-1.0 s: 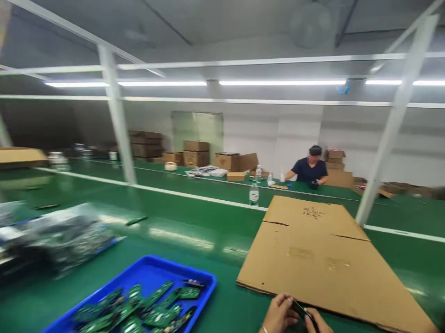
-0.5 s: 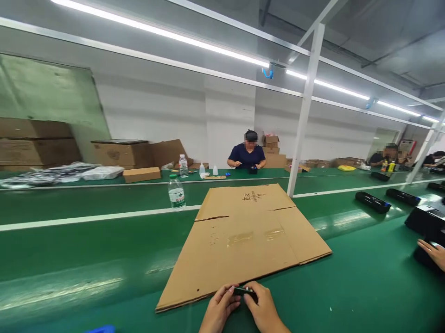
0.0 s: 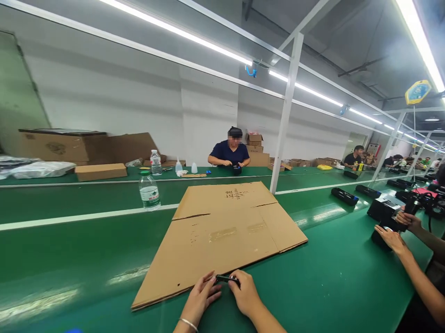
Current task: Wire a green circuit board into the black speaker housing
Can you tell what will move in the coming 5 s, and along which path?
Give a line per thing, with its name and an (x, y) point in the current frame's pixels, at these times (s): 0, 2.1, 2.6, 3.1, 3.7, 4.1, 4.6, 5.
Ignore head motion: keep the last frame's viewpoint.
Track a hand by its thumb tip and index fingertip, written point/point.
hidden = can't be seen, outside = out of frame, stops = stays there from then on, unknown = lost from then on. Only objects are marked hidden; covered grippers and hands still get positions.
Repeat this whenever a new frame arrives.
green circuit board: (224, 278) (205, 250) (197, 247) (176, 278) outside outside outside outside
black speaker housing: hidden (232, 202) (242, 223) outside outside stops
left hand: (217, 278)/(215, 275) (193, 261)/(196, 251) (192, 252)/(194, 249) (186, 275)/(187, 280) outside outside outside outside
right hand: (230, 283)/(227, 285) (237, 206)/(238, 200) (237, 228)/(236, 229) outside outside outside outside outside

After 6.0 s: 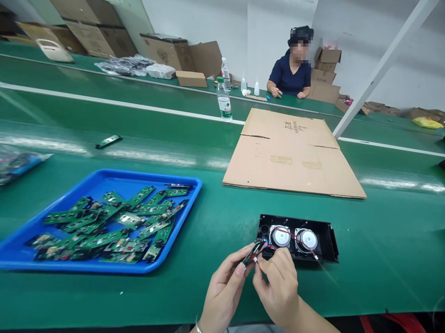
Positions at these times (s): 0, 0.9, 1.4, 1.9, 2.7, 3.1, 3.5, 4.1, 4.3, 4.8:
green circuit board: (252, 254) (256, 255) (264, 276) (274, 251) (278, 247) (280, 250) (277, 250) (283, 241) (284, 240) (284, 244)
left hand: (243, 263)/(249, 252) (249, 267)/(254, 260) (269, 284)/(268, 265) (281, 255)/(275, 243) (284, 252)/(287, 238) (284, 253)/(292, 245) (285, 255)/(287, 244) (288, 248)/(286, 236) (289, 246)/(286, 231) (287, 249)/(293, 237)
right hand: (260, 263)/(253, 264) (260, 262)/(253, 261) (313, 258)/(311, 243) (303, 241)/(300, 241) (292, 246)/(290, 255) (289, 248)/(286, 247) (291, 244)/(288, 238) (302, 245)/(298, 247) (297, 246)/(290, 247) (293, 246)/(290, 253)

